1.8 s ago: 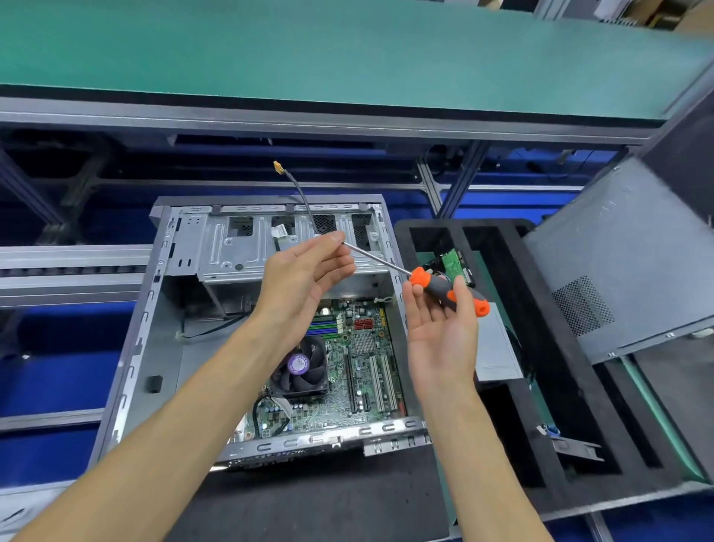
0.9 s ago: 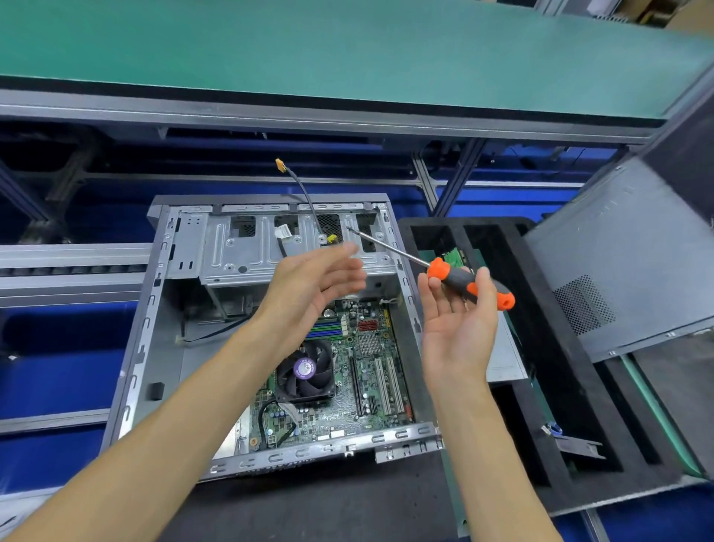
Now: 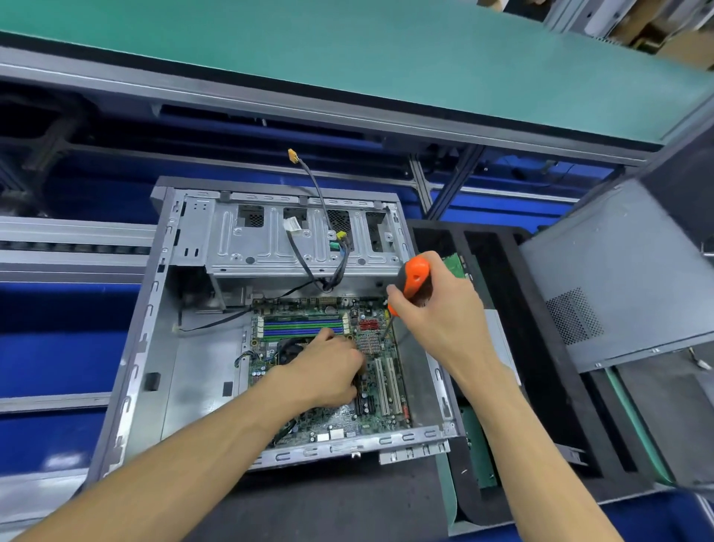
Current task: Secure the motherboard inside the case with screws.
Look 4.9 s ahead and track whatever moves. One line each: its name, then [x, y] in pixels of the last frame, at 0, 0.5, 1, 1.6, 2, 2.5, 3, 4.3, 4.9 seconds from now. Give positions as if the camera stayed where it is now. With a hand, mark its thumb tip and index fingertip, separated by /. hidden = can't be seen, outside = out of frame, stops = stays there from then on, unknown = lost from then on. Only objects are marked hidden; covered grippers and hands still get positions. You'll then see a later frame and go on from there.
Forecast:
left hand: [354, 382]/[355, 368] [351, 380]/[354, 370] [353, 379]/[356, 367] [355, 381]/[358, 369] [373, 290]/[374, 288] [413, 286]/[428, 283] [405, 296]/[423, 299] [433, 279]/[403, 265] [429, 291]/[421, 271]
right hand: [388, 286]/[411, 281] [392, 290]/[412, 288] [388, 291]/[409, 285] [384, 293]/[405, 286] [384, 292]/[420, 290] [394, 304]/[408, 291] [391, 300]/[416, 307] [389, 297]/[405, 297] [388, 297]/[406, 301]

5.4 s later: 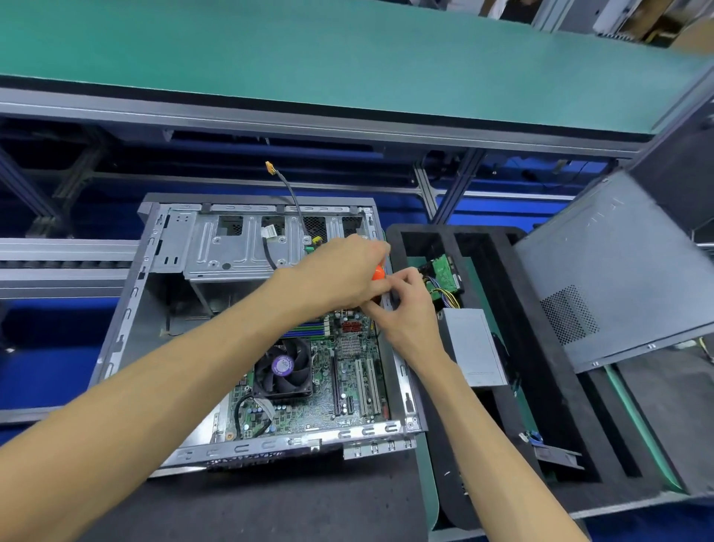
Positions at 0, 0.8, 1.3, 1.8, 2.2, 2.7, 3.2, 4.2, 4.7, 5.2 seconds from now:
orange and black screwdriver: [378, 276] [381, 282] [380, 277] [385, 288] [382, 286] [380, 286] [378, 289] [334, 293] [337, 291] [475, 323]
left hand: [387, 279]/[373, 269] [379, 293]/[388, 280] [395, 275]/[373, 265] [375, 295]/[391, 292] [386, 297]/[382, 276] [385, 295]/[384, 282] [324, 253]/[330, 261] [280, 365]/[285, 336] [276, 324]/[281, 326] [390, 310]/[399, 317]
right hand: [354, 296]/[369, 300] [358, 297]/[377, 301] [354, 299]/[369, 300] [357, 298]/[376, 302] [355, 300]/[374, 306] [353, 301]/[374, 309] [350, 285]/[372, 300] [325, 255]/[341, 281] [335, 251]/[341, 279] [497, 269]/[480, 299]

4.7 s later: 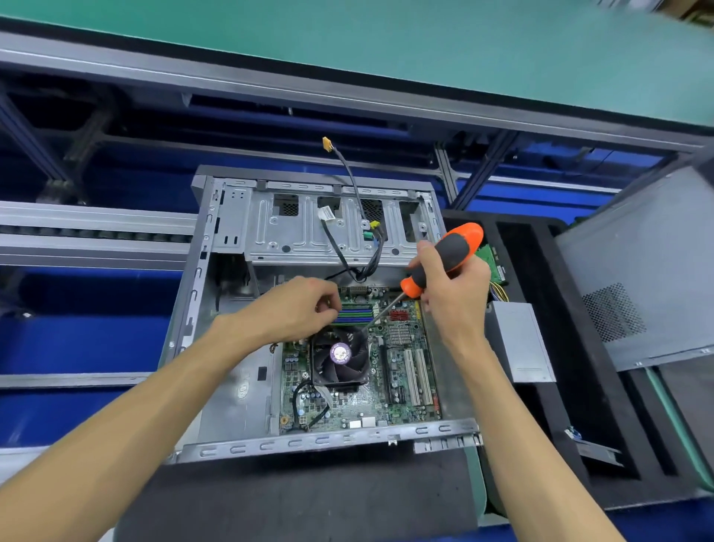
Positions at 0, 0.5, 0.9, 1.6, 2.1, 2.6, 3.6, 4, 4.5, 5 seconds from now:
orange and black screwdriver: [416, 284] [585, 329] [705, 415] [643, 432] [628, 431] [630, 446] [498, 306] [437, 271] [451, 303] [446, 297]
open computer case with motherboard: [319, 316] [319, 316] [319, 316] [319, 316] [319, 316] [319, 316] [319, 316] [324, 316] [333, 320] [338, 325]
left hand: [334, 311]/[339, 313] [476, 307]/[486, 315] [578, 392]/[591, 400] [496, 419]/[496, 418] [489, 427]/[489, 425] [489, 433]/[489, 434] [457, 317]/[450, 335] [236, 295]/[217, 307] [245, 277]/[224, 292] [264, 257]/[251, 274]
right hand: [422, 242]/[416, 270] [621, 274]/[592, 304] outside/[705, 392] [660, 406]/[639, 424] [642, 403]/[629, 426] [639, 413]/[634, 438] [471, 305]/[492, 326] [434, 289]/[440, 271] [455, 317]/[467, 309] [451, 311]/[461, 313]

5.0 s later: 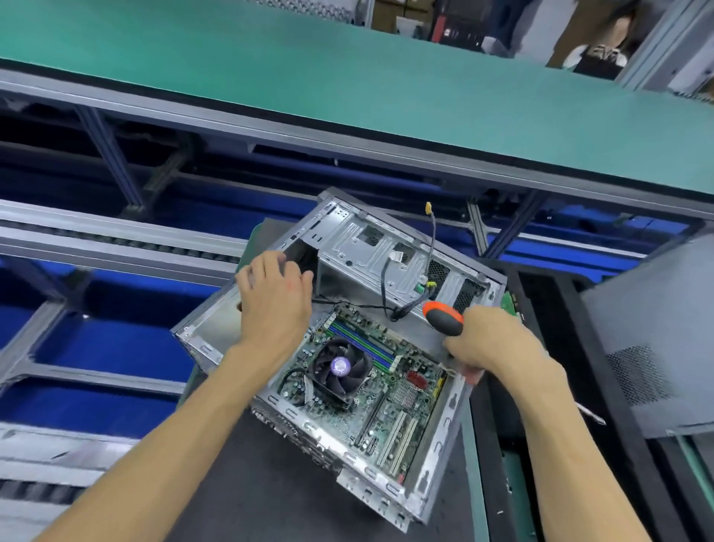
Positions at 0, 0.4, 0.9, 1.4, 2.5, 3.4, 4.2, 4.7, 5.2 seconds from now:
orange and black screwdriver: [454, 324] [377, 242] [389, 230] [446, 252] [397, 245] [401, 259] [392, 240] [306, 262] [285, 277]
open computer case with motherboard: [355, 344] [360, 347] [365, 344] [368, 354] stops
small metal screw: hidden hidden hidden hidden [321, 275] [326, 272] [312, 246] [278, 301] [266, 319]
left hand: [299, 273]/[287, 287] [280, 310]/[276, 340] [279, 305]/[280, 336] [288, 265]/[275, 284] [318, 273]/[320, 273] [322, 273]/[325, 274] [320, 299]/[309, 291] [327, 344]/[292, 319] [324, 343]/[293, 324]
right hand: [458, 338]/[466, 340] [389, 259]/[382, 244] [396, 247]/[391, 228] [447, 266]/[458, 263] [397, 224]/[381, 242] [400, 244]/[388, 254] [393, 226]/[382, 235] [291, 264]/[296, 281] [266, 282]/[278, 292]

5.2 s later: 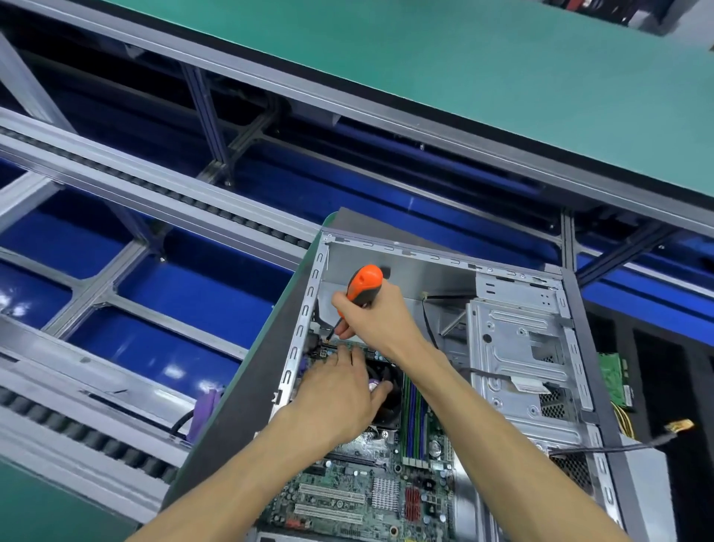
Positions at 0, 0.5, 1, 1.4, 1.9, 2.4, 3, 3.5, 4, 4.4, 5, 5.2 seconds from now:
orange and black screwdriver: [357, 295] [355, 298] [350, 300] [356, 282] [346, 290] [341, 283] [344, 292] [347, 301] [339, 289] [347, 287] stops
left hand: [386, 380]/[354, 344] [385, 381]/[353, 346] [380, 380]/[355, 348] [346, 290]/[341, 297] [354, 292]/[346, 277] [365, 280]/[323, 269] [348, 293]/[344, 283] [339, 301]/[352, 293] [356, 296]/[347, 273] [361, 295]/[351, 274] [346, 290]/[347, 285] [362, 295]/[345, 269]
right hand: [335, 298]/[345, 308] [333, 300]/[343, 307] [324, 304]/[337, 311] [343, 300]/[347, 301] [320, 316]/[328, 303] [318, 314]/[325, 310] [320, 318]/[326, 310] [325, 319]/[333, 307] [321, 313]/[324, 301] [329, 313]/[325, 299] [316, 312]/[327, 307] [320, 313]/[326, 310]

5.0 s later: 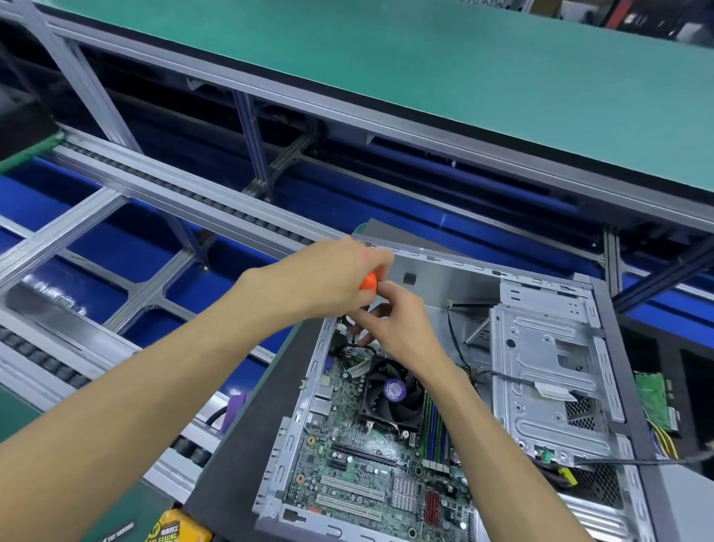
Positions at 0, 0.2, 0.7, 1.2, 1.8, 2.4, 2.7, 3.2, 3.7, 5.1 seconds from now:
orange and black screwdriver: [368, 285] [371, 285] [371, 284] [368, 288] [362, 285] [467, 302] outside outside outside outside
left hand: [373, 286]/[373, 282] [387, 292]/[372, 268] [383, 278]/[359, 268] [368, 283]/[367, 272] [381, 284]/[361, 274] [469, 283]/[458, 291] [637, 419]/[642, 429] outside outside outside
right hand: [344, 307]/[355, 303] [348, 309]/[354, 306] [345, 311]/[351, 306] [342, 311]/[349, 307] [343, 312]/[352, 307] [458, 298]/[460, 299] outside outside outside outside

